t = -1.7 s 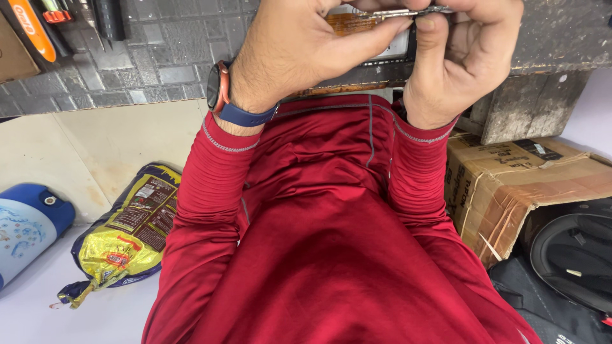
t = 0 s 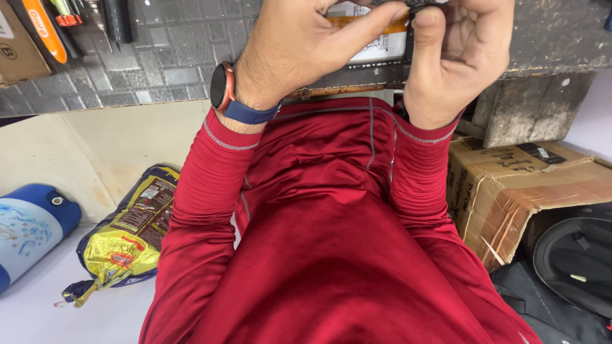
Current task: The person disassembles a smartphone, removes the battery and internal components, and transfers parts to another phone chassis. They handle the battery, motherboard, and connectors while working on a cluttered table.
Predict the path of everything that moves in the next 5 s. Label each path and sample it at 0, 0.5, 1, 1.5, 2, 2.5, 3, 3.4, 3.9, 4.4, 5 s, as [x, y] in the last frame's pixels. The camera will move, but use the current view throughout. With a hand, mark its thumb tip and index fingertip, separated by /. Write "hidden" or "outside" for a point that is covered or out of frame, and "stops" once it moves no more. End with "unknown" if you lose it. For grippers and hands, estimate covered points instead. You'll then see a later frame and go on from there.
blue phone motherboard: [406, 4] [402, 15] [404, 7] [406, 15] [406, 20] [408, 20] [412, 8] [382, 17] [353, 27] [303, 17] [298, 21]
right hand: [423, 12]/outside [420, 13]/outside [414, 20]/outside [419, 19]/[445, 2] [416, 23]/[445, 7] [418, 26]/[450, 7] [410, 22]/[459, 27] [388, 27]/[421, 52] [374, 44]/[398, 47] [411, 63]/[447, 31] [411, 55]/[437, 35]

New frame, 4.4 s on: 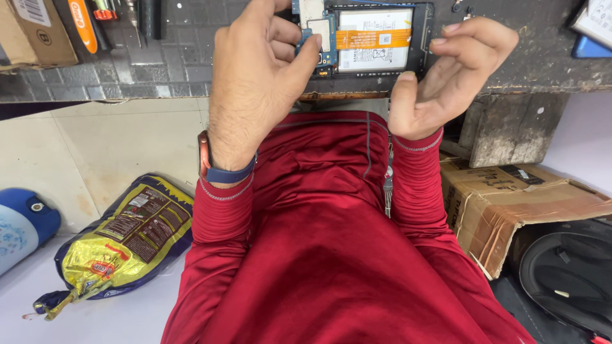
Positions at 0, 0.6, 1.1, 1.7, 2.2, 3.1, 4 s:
blue phone motherboard: [315, 31] [309, 34] [314, 43] [312, 45] [315, 52] [319, 50] [317, 47]
left hand: [315, 37]/outside [309, 31]/[290, 32] [311, 33]/[290, 31] [307, 35]/[284, 15] [313, 50]/[298, 26] [315, 85]/[310, 67] [317, 90]/[311, 32]
right hand: [408, 79]/[441, 50] [409, 70]/[432, 53] [407, 66]/[421, 56] [407, 68]/[419, 60] [404, 67]/[422, 56] [402, 60]/[428, 35] [412, 55]/[429, 32]

